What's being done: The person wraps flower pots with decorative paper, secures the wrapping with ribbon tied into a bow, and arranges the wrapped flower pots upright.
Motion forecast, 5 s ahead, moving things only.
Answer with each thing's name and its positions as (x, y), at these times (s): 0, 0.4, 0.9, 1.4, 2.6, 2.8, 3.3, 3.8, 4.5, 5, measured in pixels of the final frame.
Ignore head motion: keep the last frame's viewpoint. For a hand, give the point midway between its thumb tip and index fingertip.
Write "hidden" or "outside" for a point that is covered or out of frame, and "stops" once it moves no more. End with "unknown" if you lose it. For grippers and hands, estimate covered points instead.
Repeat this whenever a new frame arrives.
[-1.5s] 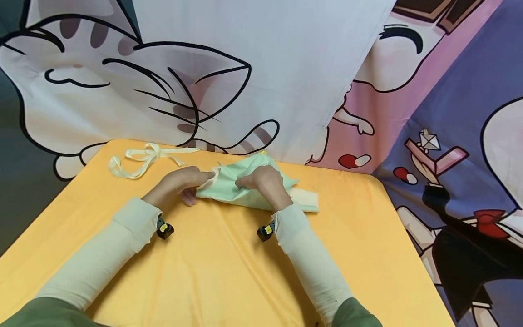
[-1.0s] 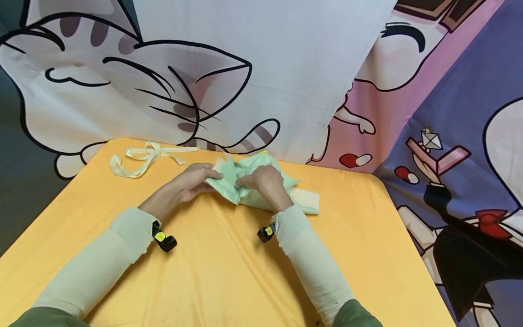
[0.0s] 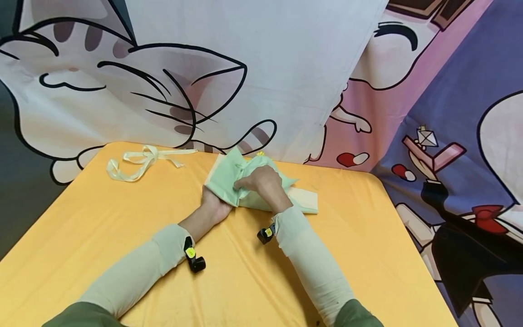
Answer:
flower pot wrapped in mint-green paper: (250, 181) (250, 181) (252, 183) (255, 184) (270, 190) (269, 192) (266, 190) (263, 189) (266, 190) (269, 189)
right hand: (244, 187) (247, 185) (255, 175) (257, 182) (266, 171) (265, 172) (264, 177) (257, 177) (257, 177) (283, 171)

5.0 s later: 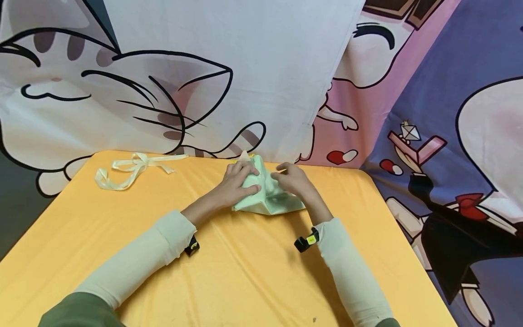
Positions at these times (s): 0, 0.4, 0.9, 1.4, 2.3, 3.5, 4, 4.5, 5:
flower pot wrapped in mint-green paper: (261, 190) (262, 190) (259, 190) (259, 187) (255, 185) (249, 184) stops
left hand: (260, 181) (261, 186) (261, 187) (261, 186) (252, 184) (241, 182) (247, 178) (245, 183) (244, 183)
right hand: (274, 171) (294, 193) (284, 190) (279, 180) (273, 171) (257, 171) (253, 173) (251, 178) (241, 180)

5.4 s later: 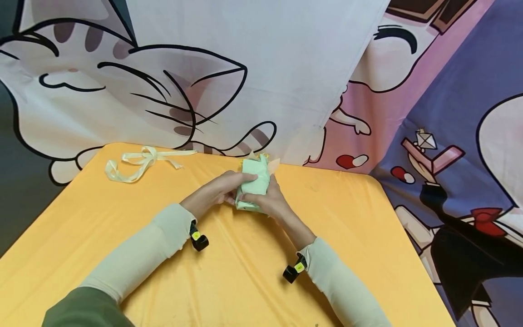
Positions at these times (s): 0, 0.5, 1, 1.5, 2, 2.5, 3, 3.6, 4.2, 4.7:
flower pot wrapped in mint-green paper: (255, 183) (254, 183) (255, 184) (254, 185) (253, 186) (247, 203) stops
cream satin ribbon: (145, 159) (145, 159) (145, 159) (145, 159) (145, 159) (145, 159) (145, 159) (149, 158) (172, 157) (191, 161)
left hand: (255, 182) (255, 175) (256, 176) (253, 183) (251, 184) (247, 200) (222, 180) (184, 157) (240, 152) (248, 148)
right hand: (249, 185) (248, 185) (241, 187) (244, 190) (254, 191) (248, 206) (245, 210) stops

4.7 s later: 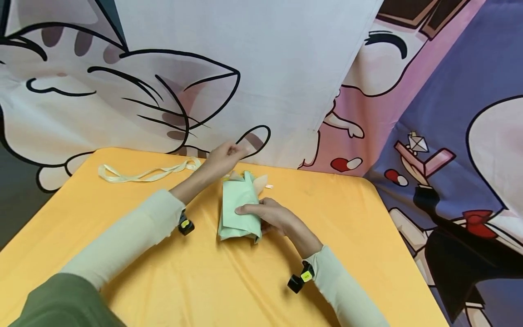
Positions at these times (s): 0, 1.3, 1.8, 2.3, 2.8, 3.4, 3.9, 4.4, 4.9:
cream satin ribbon: (184, 166) (174, 164) (174, 164) (174, 164) (175, 164) (186, 172) (213, 174) stops
left hand: (242, 152) (165, 153) (233, 205) (237, 208) (236, 208) (234, 210) (234, 209) stops
right hand: (238, 215) (238, 215) (237, 214) (238, 214) (267, 194) (293, 187) (337, 192) unknown

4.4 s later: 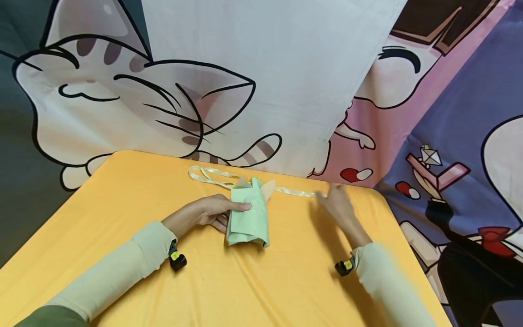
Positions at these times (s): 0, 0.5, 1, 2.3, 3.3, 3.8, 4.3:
left hand: (245, 213) (248, 212) (224, 171) (188, 169) (250, 216) stops

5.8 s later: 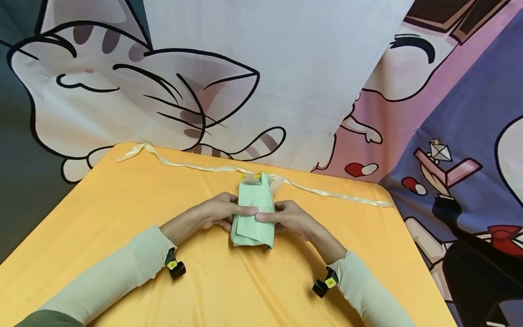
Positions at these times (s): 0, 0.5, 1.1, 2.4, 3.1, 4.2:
cream satin ribbon: (243, 171) (243, 171) (239, 171) (233, 209) (230, 207) (218, 188)
left hand: (252, 212) (253, 215) (233, 180) (231, 210) (221, 205) (249, 211)

